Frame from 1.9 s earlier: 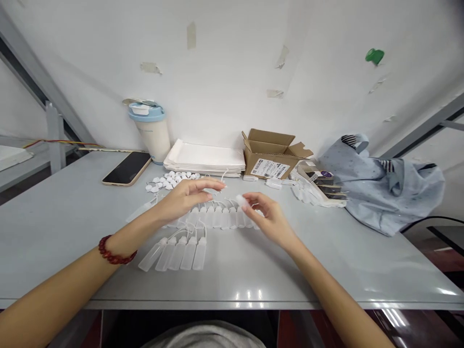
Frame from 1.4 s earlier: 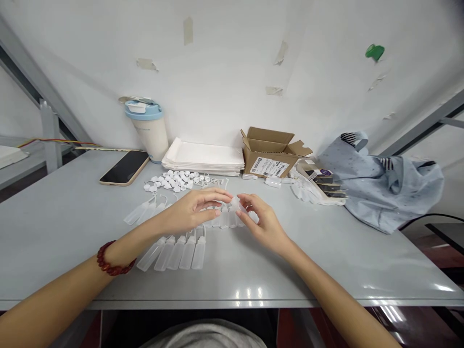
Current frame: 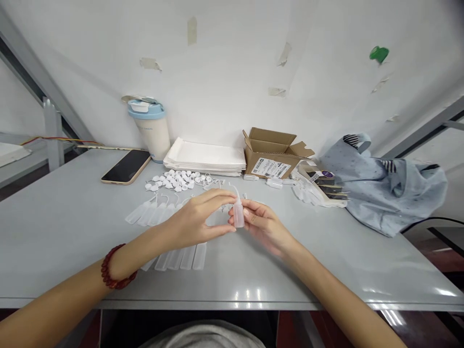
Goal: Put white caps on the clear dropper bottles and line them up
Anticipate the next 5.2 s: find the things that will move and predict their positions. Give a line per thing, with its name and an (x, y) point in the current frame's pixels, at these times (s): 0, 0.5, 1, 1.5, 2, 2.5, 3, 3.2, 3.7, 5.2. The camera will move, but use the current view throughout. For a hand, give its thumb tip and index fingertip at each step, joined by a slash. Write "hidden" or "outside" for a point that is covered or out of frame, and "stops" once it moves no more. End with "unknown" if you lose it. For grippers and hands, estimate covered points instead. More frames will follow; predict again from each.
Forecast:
clear dropper bottle: (239, 217) (236, 221) (232, 228) (211, 255) (211, 257) stops
white cap with tether: (238, 202) (236, 207) (236, 213) (214, 237) hidden hidden hidden hidden hidden (211, 241)
left hand: (233, 225)/(241, 205) (235, 228)/(242, 211) (233, 234)/(241, 221) (208, 261)/(219, 242) (209, 264)/(215, 247) (207, 267)/(216, 249) (206, 265)/(216, 249) (205, 265)/(215, 250) (205, 266)/(215, 251) (206, 193)/(209, 197)
right hand: (242, 211)/(232, 204) (237, 218)/(228, 212) (235, 226)/(223, 219) (248, 212)/(240, 203) (252, 210)/(242, 202) (254, 208)/(246, 201) (254, 208)/(246, 201) (254, 208)/(246, 200) (255, 205)/(248, 199) (278, 193)/(271, 191)

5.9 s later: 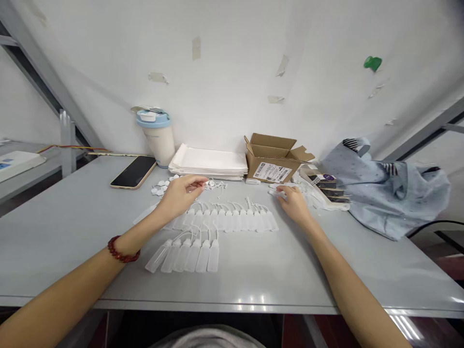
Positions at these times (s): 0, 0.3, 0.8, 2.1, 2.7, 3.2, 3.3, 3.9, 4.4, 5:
clear dropper bottle: (278, 192) (283, 192) (250, 216) (242, 217) (237, 215) (235, 231) (232, 240) (222, 261) stops
white cap with tether: (205, 184) (207, 185) (233, 205) (231, 209) (239, 207) (238, 216) (237, 223) (226, 245) (224, 241) (224, 240)
left hand: (207, 187)/(208, 182) (209, 185)/(208, 181) (230, 208)/(234, 201) (234, 210)/(235, 214) (235, 221)/(240, 209) (236, 240)/(245, 221) (233, 246)/(241, 231) (225, 270)/(228, 253) (222, 266)/(226, 249) (221, 275)/(225, 248)
right hand: (281, 197)/(275, 191) (280, 195)/(276, 186) (244, 215)/(239, 204) (239, 223)/(230, 208) (239, 223)/(232, 207) (240, 227)/(228, 220) (238, 235)/(226, 235) (235, 250)/(241, 268) (235, 247)/(229, 259) (235, 247)/(229, 259)

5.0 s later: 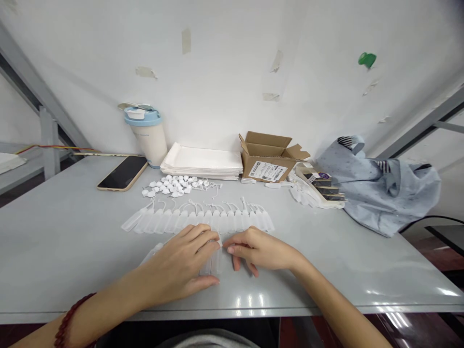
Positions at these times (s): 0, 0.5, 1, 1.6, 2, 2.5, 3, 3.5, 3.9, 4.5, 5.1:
clear dropper bottle: (271, 185) (271, 185) (271, 185) (274, 192) (275, 193) (274, 195) (268, 196) (258, 208) (240, 213) (238, 217) (239, 222)
white cap with tether: hidden hidden hidden hidden hidden (201, 182) (204, 176) (225, 198) (227, 205) (232, 208) (235, 212)
left hand: (216, 279)/(220, 252) (200, 180)/(205, 183) (197, 188)/(203, 193) (194, 188)/(201, 192) (194, 190)/(201, 193) (186, 187)/(201, 189) (190, 181)/(207, 178) (224, 196)/(224, 194) (227, 200)/(227, 202) (231, 205)/(234, 211) (236, 212)/(239, 215)
right hand: (230, 250)/(224, 262) (265, 194)/(260, 199) (279, 194)/(271, 184) (277, 194)/(273, 188) (276, 194)/(273, 190) (274, 195)/(271, 191) (265, 194)/(262, 187) (254, 207)/(249, 195) (241, 219)/(235, 205) (237, 224)/(233, 206) (233, 227)/(232, 212)

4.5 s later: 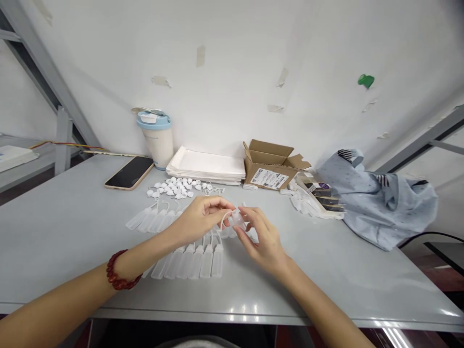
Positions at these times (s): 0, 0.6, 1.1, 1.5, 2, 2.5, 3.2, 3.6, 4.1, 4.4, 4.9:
clear dropper bottle: (241, 221) (241, 226) (244, 215) (241, 228) (237, 259) (229, 262) (226, 262) stops
white cap with tether: (233, 213) (236, 217) (246, 207) (243, 213) (239, 245) (231, 246) (228, 246) stops
left hand: (234, 210)/(237, 216) (239, 216)/(241, 219) (232, 210)/(232, 193) (241, 240)/(249, 223) (237, 268)/(240, 251) (230, 271)/(232, 257) (224, 273)/(229, 256) (229, 270)/(228, 241) (200, 191)/(209, 193) (198, 196)/(210, 199) (196, 196)/(205, 200)
right hand: (239, 228)/(236, 210) (234, 231)/(234, 216) (239, 220)/(245, 211) (236, 224)/(244, 217) (234, 256)/(238, 255) (235, 274)/(237, 264) (232, 268)/(233, 260) (235, 268)/(246, 265) (270, 197)/(268, 198) (284, 197)/(277, 189) (288, 196)/(283, 189)

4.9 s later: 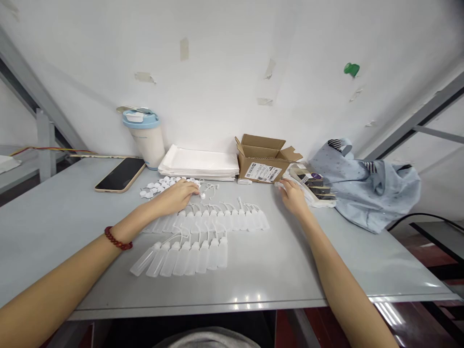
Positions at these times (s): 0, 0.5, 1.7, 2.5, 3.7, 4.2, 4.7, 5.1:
clear dropper bottle: (279, 186) (279, 187) (275, 189) (226, 213) (231, 212) (231, 222) (230, 251) (232, 254)
white cap with tether: hidden (197, 185) (198, 183) (220, 205) (231, 205) (233, 208) (235, 237) (235, 239)
left hand: (191, 194)/(200, 197) (196, 189)/(200, 186) (202, 186)/(199, 183) (215, 205)/(220, 206) (215, 214)/(230, 214) (229, 234)/(238, 217) (231, 265)/(239, 246) (232, 268)/(235, 249)
right hand: (282, 188)/(277, 182) (282, 190)/(274, 184) (273, 192)/(271, 183) (228, 223)/(218, 206) (231, 220)/(230, 202) (229, 224)/(230, 214) (237, 248)/(237, 253) (236, 252)/(238, 256)

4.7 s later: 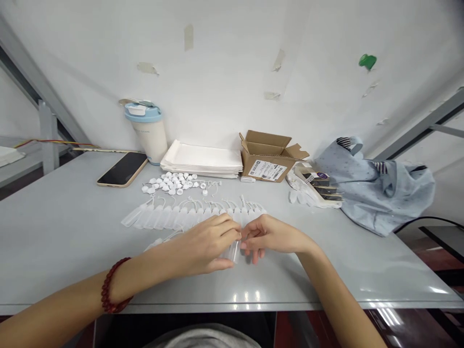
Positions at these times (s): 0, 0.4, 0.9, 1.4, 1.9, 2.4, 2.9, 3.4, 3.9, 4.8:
clear dropper bottle: (293, 196) (293, 196) (293, 196) (293, 196) (294, 196) (294, 196) (290, 196) (281, 191) (246, 210) (241, 212)
white cap with tether: hidden hidden hidden hidden hidden hidden (203, 181) (214, 194) (221, 200) (223, 201)
left hand: (233, 264)/(241, 245) (234, 267)/(237, 248) (232, 265)/(233, 248) (223, 214)/(223, 216) (196, 186)/(201, 186) (193, 176)/(196, 177) (200, 186)/(204, 187) (210, 193)/(214, 196) (216, 198)/(221, 198) (219, 200)/(222, 200)
right hand: (239, 247)/(240, 252) (239, 251)/(240, 255) (239, 251)/(239, 253) (243, 248)/(240, 245) (282, 194)/(281, 196) (302, 195)/(298, 192) (296, 199)/(285, 194) (275, 192)/(275, 187) (243, 211)/(238, 203) (240, 215)/(236, 207)

